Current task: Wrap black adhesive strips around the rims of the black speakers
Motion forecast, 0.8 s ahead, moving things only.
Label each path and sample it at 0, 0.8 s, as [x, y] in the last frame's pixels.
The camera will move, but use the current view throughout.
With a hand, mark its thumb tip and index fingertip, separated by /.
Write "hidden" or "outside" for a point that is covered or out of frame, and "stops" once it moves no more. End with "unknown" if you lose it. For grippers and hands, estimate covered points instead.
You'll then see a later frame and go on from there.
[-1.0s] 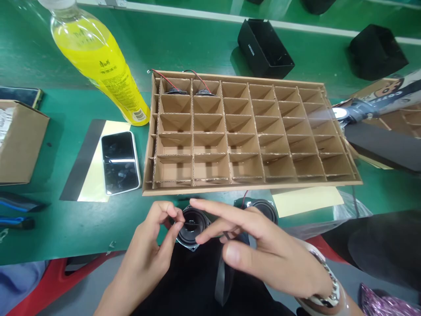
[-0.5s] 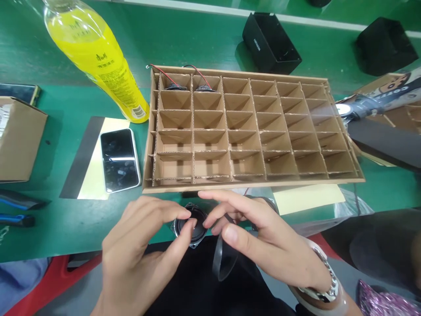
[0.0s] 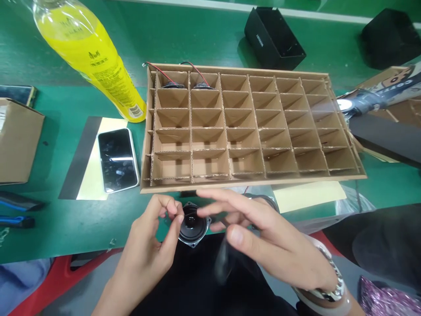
black adhesive strip: [222, 262] [230, 200]
left hand: [177, 212]/[176, 214] [178, 207]/[168, 209]
right hand: [224, 231]/[202, 188] [299, 187]/[288, 175]

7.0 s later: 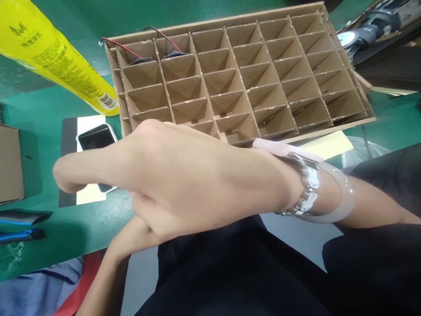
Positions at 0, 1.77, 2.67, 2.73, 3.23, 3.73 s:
left hand: [178, 222]/[164, 231] [178, 221]/[177, 225] [186, 211]/[181, 205] [186, 212]/[181, 207] [176, 206]/[171, 204] [184, 225]/[185, 241]
right hand: [139, 200]/[99, 189] [135, 204]/[80, 205] [176, 178]/[157, 191] [177, 179]/[157, 194] [162, 202]/[157, 211] unknown

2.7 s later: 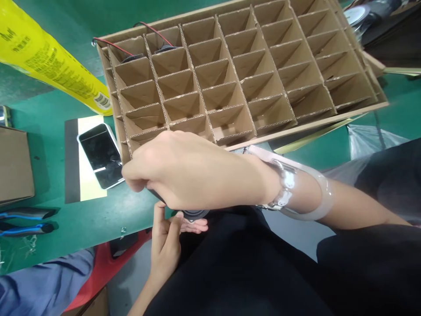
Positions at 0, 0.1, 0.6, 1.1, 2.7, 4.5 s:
black round speaker with metal frame: [194, 212] [193, 215] [195, 216] [196, 217] [197, 220] [199, 226]
left hand: [181, 207]/[177, 201] [181, 207]/[178, 203] [173, 202]/[168, 199] [180, 220]/[181, 235] [186, 214]/[182, 213] [187, 223]/[193, 225]
right hand: [164, 173]/[146, 187] [165, 175]/[146, 190] [149, 197]/[146, 206] unknown

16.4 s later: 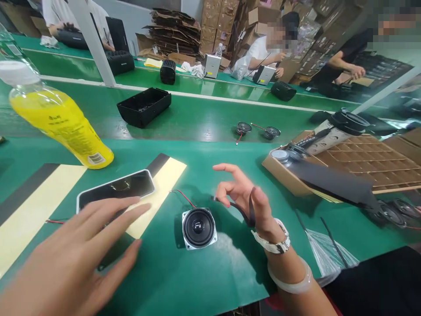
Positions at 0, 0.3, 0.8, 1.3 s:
black adhesive strip: [242, 212] [236, 212] [232, 223] [253, 190]
left hand: [153, 229]/[166, 202] [198, 224]/[201, 220] [203, 213]/[203, 212] [193, 212]/[191, 204]
right hand: [254, 185]/[215, 169] [240, 227]/[208, 177] [228, 271]/[205, 183] [303, 171]/[271, 160]

